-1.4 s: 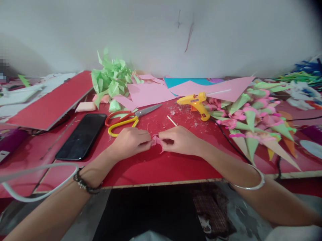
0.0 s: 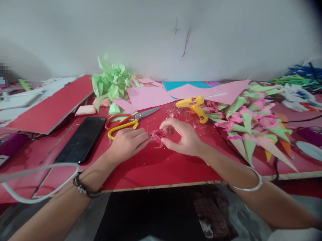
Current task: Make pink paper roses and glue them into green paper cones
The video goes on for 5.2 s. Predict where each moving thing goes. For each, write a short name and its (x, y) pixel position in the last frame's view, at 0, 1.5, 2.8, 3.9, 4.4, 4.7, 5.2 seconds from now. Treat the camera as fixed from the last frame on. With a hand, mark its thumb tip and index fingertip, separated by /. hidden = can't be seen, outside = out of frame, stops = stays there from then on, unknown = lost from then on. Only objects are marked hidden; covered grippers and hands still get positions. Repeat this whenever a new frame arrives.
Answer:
left hand: (150, 139)/(147, 139) (153, 144)/(156, 138) (153, 140)/(153, 131) (153, 140)/(150, 134) (154, 142)/(154, 137) (154, 140)/(156, 135) (153, 138)/(154, 132)
right hand: (161, 141)/(158, 132) (155, 144)/(155, 136) (157, 140)/(153, 131) (159, 144)/(150, 132) (158, 145)/(155, 138) (156, 144)/(156, 136) (156, 142)/(154, 133)

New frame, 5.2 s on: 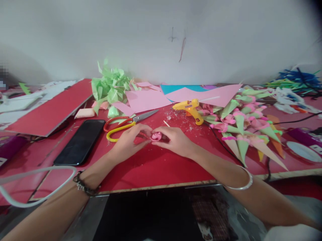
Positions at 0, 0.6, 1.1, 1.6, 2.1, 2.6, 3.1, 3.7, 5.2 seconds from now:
pink paper rose: (156, 136) (157, 138) (154, 136) (151, 137) (153, 141) (153, 143) (152, 143) (152, 143) (154, 138)
left hand: (150, 140)/(151, 134) (150, 140)/(151, 134) (151, 140)/(151, 133) (148, 137)/(147, 136) (149, 141)/(149, 142) (149, 142)/(147, 144) (150, 142)/(146, 143) (151, 141)/(145, 144) (142, 135)/(147, 132)
right hand: (153, 143)/(151, 135) (154, 142)/(153, 140) (153, 143)/(149, 133) (155, 138)/(153, 130) (156, 137)/(154, 137) (155, 139)/(152, 141) (155, 140)/(153, 142) (155, 139)/(154, 143) (154, 146)/(152, 136)

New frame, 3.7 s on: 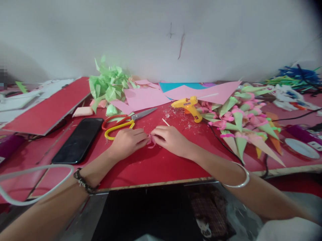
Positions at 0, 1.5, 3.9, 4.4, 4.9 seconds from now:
left hand: (149, 139)/(143, 142) (140, 133)/(145, 130) unknown
right hand: (153, 137)/(152, 141) (153, 144)/(150, 134) (166, 127)/(160, 130) stops

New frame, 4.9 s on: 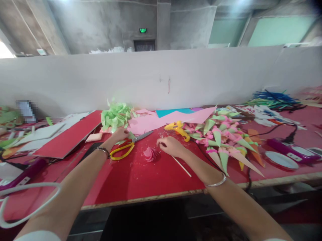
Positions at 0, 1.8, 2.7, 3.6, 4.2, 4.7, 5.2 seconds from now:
green paper cone: hidden (135, 139) (139, 134) (140, 136) (143, 139) (143, 139) (141, 138)
yellow hot glue gun: (177, 129) (174, 123) (168, 124) (166, 127) (165, 128) (164, 130) (163, 131)
right hand: (162, 145)/(157, 147) (179, 130)/(179, 128) (167, 131)/(172, 130) (164, 134)/(170, 131) (166, 135)/(169, 132) (169, 136)/(169, 130) (169, 137)/(169, 133)

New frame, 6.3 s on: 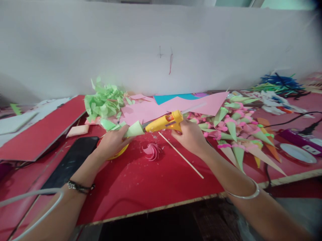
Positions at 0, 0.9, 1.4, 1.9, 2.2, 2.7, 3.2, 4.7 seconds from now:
right hand: (175, 129)/(173, 123) (168, 128)/(174, 116) (173, 126)/(174, 121) (175, 128)/(172, 123) (175, 129)/(173, 123) (166, 132)/(170, 123) (171, 129)/(172, 124) (177, 126)/(174, 122)

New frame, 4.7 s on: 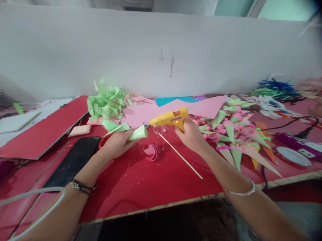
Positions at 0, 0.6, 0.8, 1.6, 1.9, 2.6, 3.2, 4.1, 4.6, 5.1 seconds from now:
green paper cone: (139, 134) (138, 132) (138, 131) (143, 139) (145, 137) stops
yellow hot glue gun: (172, 118) (177, 118) (178, 120) (179, 122) stops
left hand: (136, 140)/(132, 139) (138, 138)/(132, 138) (139, 137)/(133, 137) (142, 142)/(139, 137) (147, 148)/(145, 144) (149, 148)/(149, 150) (150, 148)/(150, 152) (152, 150)/(154, 154) (151, 150)/(153, 154) (154, 152)/(154, 153)
right hand: (177, 127)/(174, 123) (180, 126)/(181, 122) (179, 129)/(182, 126) (159, 144)/(158, 143) (157, 148)/(157, 147) (155, 149)/(156, 149) (159, 149)/(158, 148) (155, 149)/(155, 146) (155, 149)/(159, 150) (155, 149)/(159, 151)

